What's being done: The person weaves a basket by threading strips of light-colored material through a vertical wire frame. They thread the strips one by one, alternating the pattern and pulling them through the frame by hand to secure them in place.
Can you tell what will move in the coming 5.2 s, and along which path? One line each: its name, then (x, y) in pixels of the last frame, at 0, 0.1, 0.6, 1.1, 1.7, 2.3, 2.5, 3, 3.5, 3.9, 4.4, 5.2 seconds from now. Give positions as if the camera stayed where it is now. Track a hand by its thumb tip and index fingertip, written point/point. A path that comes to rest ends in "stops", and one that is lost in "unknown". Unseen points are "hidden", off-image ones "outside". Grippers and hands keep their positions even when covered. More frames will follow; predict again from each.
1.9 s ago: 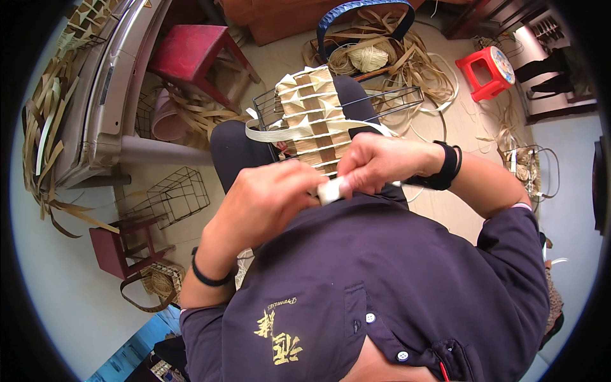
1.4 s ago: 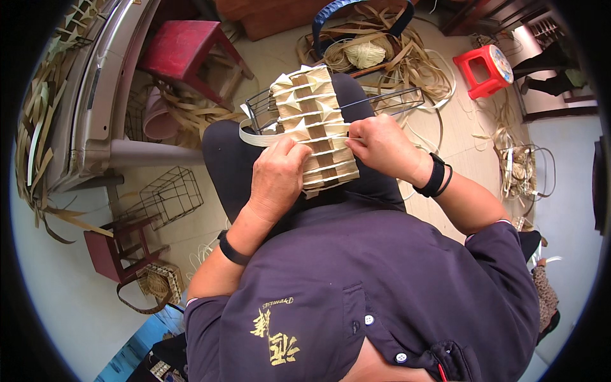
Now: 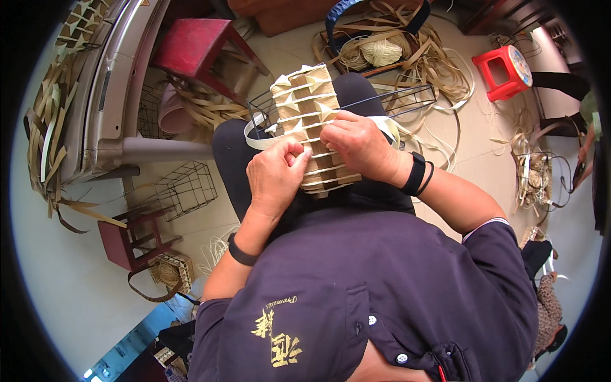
cream weaving strip: (313, 148) (312, 148) (337, 148) (297, 156) (284, 157) (308, 150) (308, 150) (309, 148) (337, 142) (322, 146) (317, 148) (293, 157)
left hand: (308, 153)/(298, 153) (307, 150)/(298, 153) (270, 161)/(268, 164) (226, 178)/(223, 182) (209, 172)/(206, 171) (298, 154)/(295, 144) (296, 154)/(301, 147) (292, 154)/(307, 151) (292, 156)/(306, 149) (292, 156)/(305, 151) (292, 160)/(302, 154) (245, 173)/(262, 163)
right hand: (332, 142)/(332, 141) (331, 143)/(331, 142) (367, 103)/(368, 90) (363, 131)/(356, 120) (355, 144)/(351, 138) (348, 150)/(332, 144) (353, 147)/(334, 145) (350, 147)/(337, 145) (367, 142)/(358, 137) (349, 151)/(340, 147) (357, 150)/(349, 145) (358, 128)/(345, 119)

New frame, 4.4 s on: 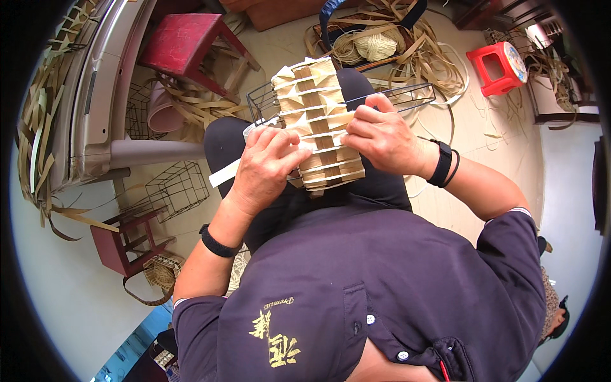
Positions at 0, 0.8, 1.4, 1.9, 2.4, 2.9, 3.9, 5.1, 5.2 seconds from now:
cream weaving strip: (320, 144) (296, 154) (289, 158) (279, 159) (344, 130) (368, 117) (373, 108) (263, 160) (249, 152)
left hand: (294, 158)/(305, 151) (244, 173)/(262, 162) (222, 191)/(234, 181) (209, 161)/(213, 150) (249, 148)/(243, 142) (244, 152)/(240, 152) (233, 133)/(237, 132) (205, 184)/(205, 187) (177, 162)/(172, 152)
right hand: (361, 146)/(354, 141) (363, 124)/(350, 114) (363, 126)/(350, 117) (369, 129)/(364, 120) (391, 111)/(393, 109) (405, 107)/(405, 102) (438, 102)/(437, 100) (341, 133)/(340, 131) (340, 132)/(339, 131)

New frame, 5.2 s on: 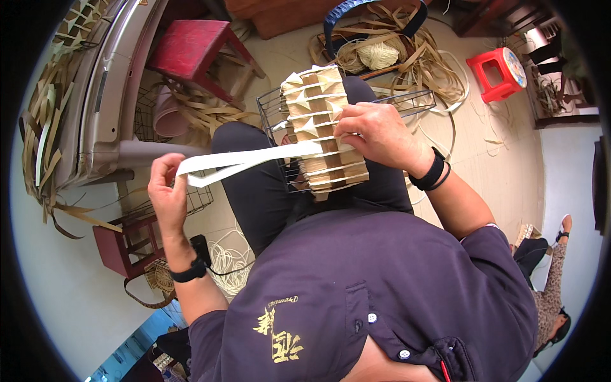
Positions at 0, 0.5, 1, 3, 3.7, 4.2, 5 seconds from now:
black wire basket frame with woven panel: (324, 129) (324, 128) (323, 129) (303, 146) stops
cream weaving strip: (258, 156) (253, 162) (238, 169) (83, 215) (125, 168) (117, 194) (208, 196)
left hand: (186, 164)/(181, 154) (226, 170)/(234, 167) (217, 169)/(224, 149) unknown
right hand: (344, 137)/(343, 136) (345, 136)/(345, 134) (343, 136)/(342, 135) (125, 216)/(148, 227) (177, 182)/(188, 186) (188, 192)/(202, 193) (313, 113)/(311, 125)

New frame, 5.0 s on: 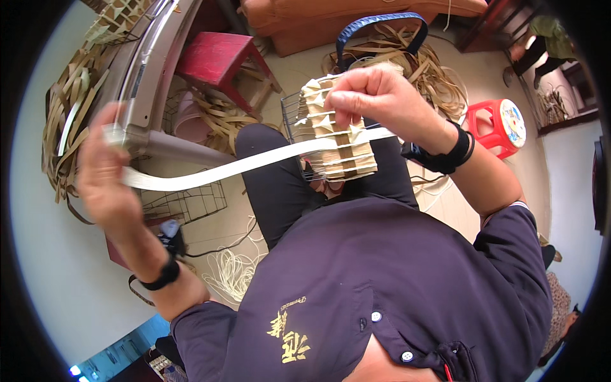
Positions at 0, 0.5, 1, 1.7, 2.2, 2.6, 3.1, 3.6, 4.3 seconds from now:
black wire basket frame with woven panel: (334, 130) (334, 130) (334, 130) (339, 118) (339, 119) (337, 120) (334, 121) stops
cream weaving strip: (239, 166) (244, 172) (255, 161) (251, 151) (260, 147) (259, 151) (256, 152) (381, 144) (409, 149)
left hand: (104, 137)/(109, 107) (329, 160)/(321, 153) (322, 170)/(332, 159) (317, 165)/(328, 159) (329, 168)/(339, 161) (310, 164)/(322, 150) (328, 164)/(334, 157) (302, 182)/(301, 153) (325, 161)/(330, 143)
right hand: (330, 99)/(328, 111) (338, 158)/(335, 151) (352, 158)/(346, 155) (367, 162)/(362, 156) (363, 156)/(360, 152) (366, 153)/(363, 149) (358, 152)/(365, 148) (451, 127)/(453, 128) (511, 132)/(513, 134)

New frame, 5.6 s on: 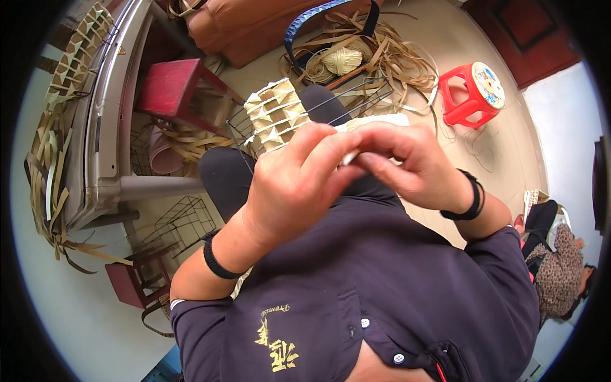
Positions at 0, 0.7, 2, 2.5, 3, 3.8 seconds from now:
black wire basket frame with woven panel: (283, 120) (283, 133) stops
cream weaving strip: (377, 122) (339, 178) (363, 125) (361, 126) stops
left hand: (349, 166)/(353, 137) (299, 170)/(297, 164) (295, 186)/(294, 183) (296, 185)/(296, 181) (294, 182)/(291, 179) (298, 183)/(288, 186)
right hand: (363, 154)/(350, 142) (307, 142)/(306, 147) (344, 165)/(351, 164) (327, 164)/(334, 161) (326, 167)/(333, 164) (320, 176)/(320, 175)

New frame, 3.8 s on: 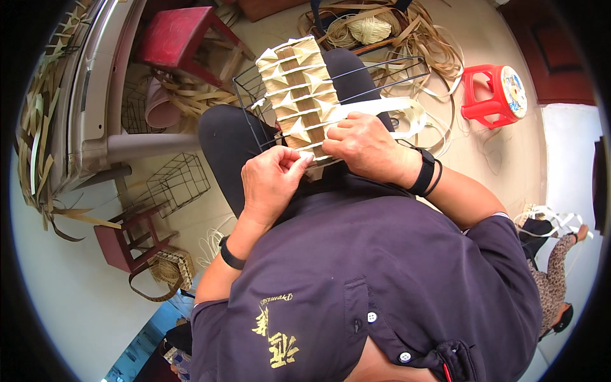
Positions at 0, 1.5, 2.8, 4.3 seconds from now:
cream weaving strip: (387, 105) (242, 176) (286, 153) (294, 155)
left hand: (309, 157)/(297, 159) (162, 206)/(158, 211) (262, 144)/(256, 146) (288, 131)/(280, 135)
right hand: (336, 153)/(336, 152) (367, 139)/(363, 129) (349, 109)/(352, 105) (331, 116)/(337, 110)

